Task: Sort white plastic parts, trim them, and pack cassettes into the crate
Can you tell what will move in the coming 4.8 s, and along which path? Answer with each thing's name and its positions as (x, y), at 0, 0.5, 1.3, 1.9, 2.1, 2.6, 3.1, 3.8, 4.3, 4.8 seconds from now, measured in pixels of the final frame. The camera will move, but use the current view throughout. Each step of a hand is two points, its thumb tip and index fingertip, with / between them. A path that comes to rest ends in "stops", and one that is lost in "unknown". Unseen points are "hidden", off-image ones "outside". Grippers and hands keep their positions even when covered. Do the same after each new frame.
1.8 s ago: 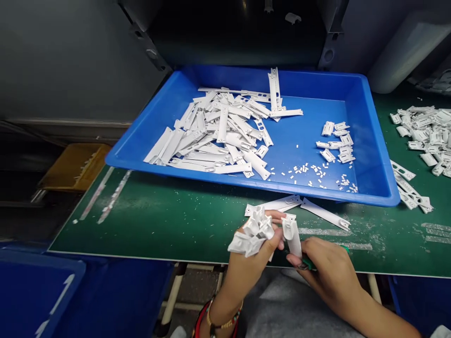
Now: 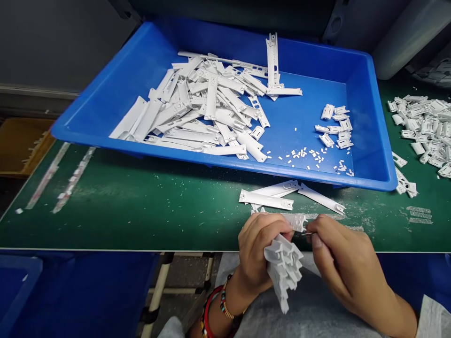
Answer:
green-handled cutter: (309, 235) (308, 227) (314, 219) (314, 217) (312, 216) (351, 210) (346, 211) (312, 209) (319, 239) (330, 225)
bunch of white plastic strips: (283, 267) (287, 265) (287, 262) (288, 261) (290, 260) (283, 239) (255, 237) (232, 268) (275, 254) (225, 259)
white plastic strip: (321, 199) (321, 199) (321, 199) (321, 199) (321, 199) (321, 198) (315, 199) (268, 187) stops
white plastic strip: hidden hidden hidden hidden hidden hidden hidden hidden (292, 234) (289, 219)
left hand: (286, 232)/(292, 233) (294, 233)/(293, 230) (286, 226)/(293, 227) (287, 227)/(295, 228) (290, 227)/(294, 228) (281, 224)/(289, 220) (250, 219)/(266, 215) (249, 244)/(254, 234) (285, 242)/(285, 223) (252, 247)/(246, 236)
right hand: (315, 235)/(309, 247) (303, 227)/(311, 247) (323, 223)/(306, 203) (323, 220)/(305, 202) (317, 220)/(300, 206) (341, 213)/(340, 205) (337, 211)/(334, 208) (304, 212)/(299, 206) (312, 242)/(305, 238) (307, 229)/(306, 219)

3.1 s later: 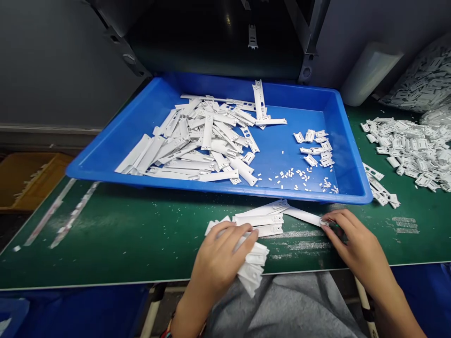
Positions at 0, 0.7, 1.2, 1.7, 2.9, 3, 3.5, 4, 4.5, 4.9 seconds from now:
green-handled cutter: (334, 225) (300, 226) (304, 256) (314, 240) (302, 255) (302, 257) (315, 241) (300, 268) (315, 278) (297, 264)
bunch of white plastic strips: (247, 258) (223, 291) (265, 275) (215, 280) (268, 270) (267, 277) (266, 285) (262, 289) (249, 286) (256, 283)
white plastic strip: (304, 216) (259, 207) stops
white plastic strip: hidden hidden (283, 253) (278, 239) (289, 255) (289, 258) (289, 267) (286, 265) (280, 268) (270, 298)
left hand: (242, 240)/(258, 236) (240, 265)/(244, 255) (275, 262)/(273, 242) (240, 267)/(235, 257) (286, 265)/(284, 251) (286, 267)/(284, 251) (287, 270)/(283, 257) (281, 277)/(277, 255) (278, 279)/(275, 260) (272, 279)/(279, 288)
right hand: (326, 226)/(324, 223) (293, 230)/(288, 224) (299, 259)/(291, 255) (294, 246)/(293, 237) (302, 258)/(300, 265) (302, 261)/(298, 264) (313, 249)/(304, 243) (291, 272)/(298, 281) (300, 278)/(311, 290) (285, 274)/(296, 281)

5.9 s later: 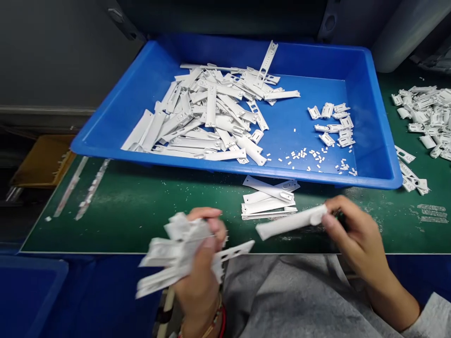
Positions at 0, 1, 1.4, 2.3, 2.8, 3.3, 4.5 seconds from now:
green-handled cutter: (319, 246) (330, 235) (317, 254) (311, 246) (310, 248) (313, 255) (315, 253)
bunch of white plastic strips: (180, 253) (277, 249) (278, 261) (274, 269) (276, 269) (280, 276) hidden
white plastic strip: (291, 223) (263, 200) stops
white plastic strip: hidden (294, 229) (293, 238) (294, 239) (295, 238) (297, 242) hidden
left hand: (221, 235)/(223, 220) (284, 236)/(284, 233) (291, 242)/(281, 244) (289, 255)/(284, 243) (291, 256)/(284, 242) (297, 263)/(286, 243) unknown
right hand: (319, 217)/(323, 225) (320, 243)/(312, 239) (314, 258)/(303, 253) (310, 255)/(305, 253) (299, 245)/(313, 265) (303, 251)/(314, 274) (301, 249)/(318, 271)

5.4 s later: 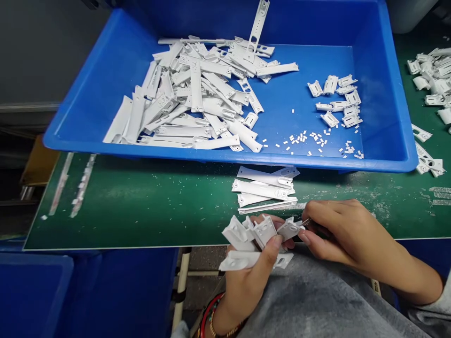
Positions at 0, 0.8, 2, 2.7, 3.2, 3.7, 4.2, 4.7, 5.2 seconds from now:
green-handled cutter: (311, 225) (319, 234) (302, 233) (298, 238) (298, 241) (295, 237) (298, 240) (310, 224) (296, 223)
bunch of white plastic strips: (252, 242) (247, 248) (252, 242) (248, 251) (249, 249) (250, 248) (252, 247) (254, 246) (250, 249)
white plastic strip: (289, 229) (288, 234) (266, 174) stops
left hand: (277, 234)/(286, 226) (273, 238)/(279, 235) (275, 232)/(277, 219) (274, 239)/(278, 223) (278, 235)/(277, 220) (278, 235)/(278, 219) (283, 233)/(282, 219) (281, 233)/(283, 218) (277, 231)/(281, 215)
right hand: (300, 229)/(316, 240) (295, 247)/(287, 233) (303, 241)/(286, 240) (302, 238)/(282, 225) (303, 244)/(296, 255) (286, 240)/(296, 247) (291, 236)/(305, 249) (309, 237)/(296, 236) (302, 228)/(282, 213)

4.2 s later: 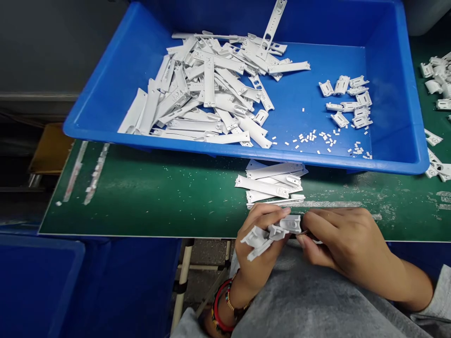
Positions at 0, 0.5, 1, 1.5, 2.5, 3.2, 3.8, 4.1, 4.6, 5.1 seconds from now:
green-handled cutter: (307, 234) (320, 219) (306, 218) (344, 238) (316, 218) (314, 218) (313, 211) (310, 225) (311, 225) (317, 239)
bunch of white plastic strips: (262, 238) (264, 238) (260, 241) (265, 242) (265, 217) (279, 221) (282, 221) (283, 222) (285, 221) (287, 219)
white plastic strip: (290, 223) (290, 222) (287, 223) (294, 222) (253, 174) stops
left hand: (291, 227)/(292, 214) (290, 227)/(292, 213) (286, 225)/(291, 209) (289, 232)/(293, 215) (273, 220)/(269, 211) (281, 232)/(290, 226) (286, 235)/(292, 227) (286, 233)/(292, 228) (291, 233)/(290, 234) (288, 227)/(290, 225)
right hand: (302, 229)/(313, 243) (319, 231)/(306, 230) (312, 223)/(293, 207) (307, 231)/(301, 226) (316, 224)/(309, 220) (322, 220)/(311, 224) (323, 219)/(307, 215) (305, 230)/(314, 232) (307, 228)/(320, 236) (315, 239)/(316, 244)

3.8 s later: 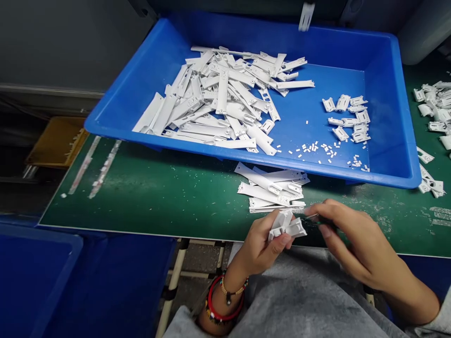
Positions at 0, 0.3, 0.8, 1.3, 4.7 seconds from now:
green-handled cutter: (314, 217) (311, 230) (312, 231) (317, 244) (326, 211)
white plastic strip: (297, 227) (297, 228) (300, 227) (300, 224) (227, 181)
left hand: (288, 238)/(293, 233) (288, 236)/(293, 233) (293, 237)/(291, 239) (290, 231)/(291, 230) (296, 226)/(288, 223)
right hand: (324, 225)/(309, 220) (306, 234)/(314, 237) (309, 233)/(320, 242) (316, 243)/(316, 249) (325, 222)/(315, 205)

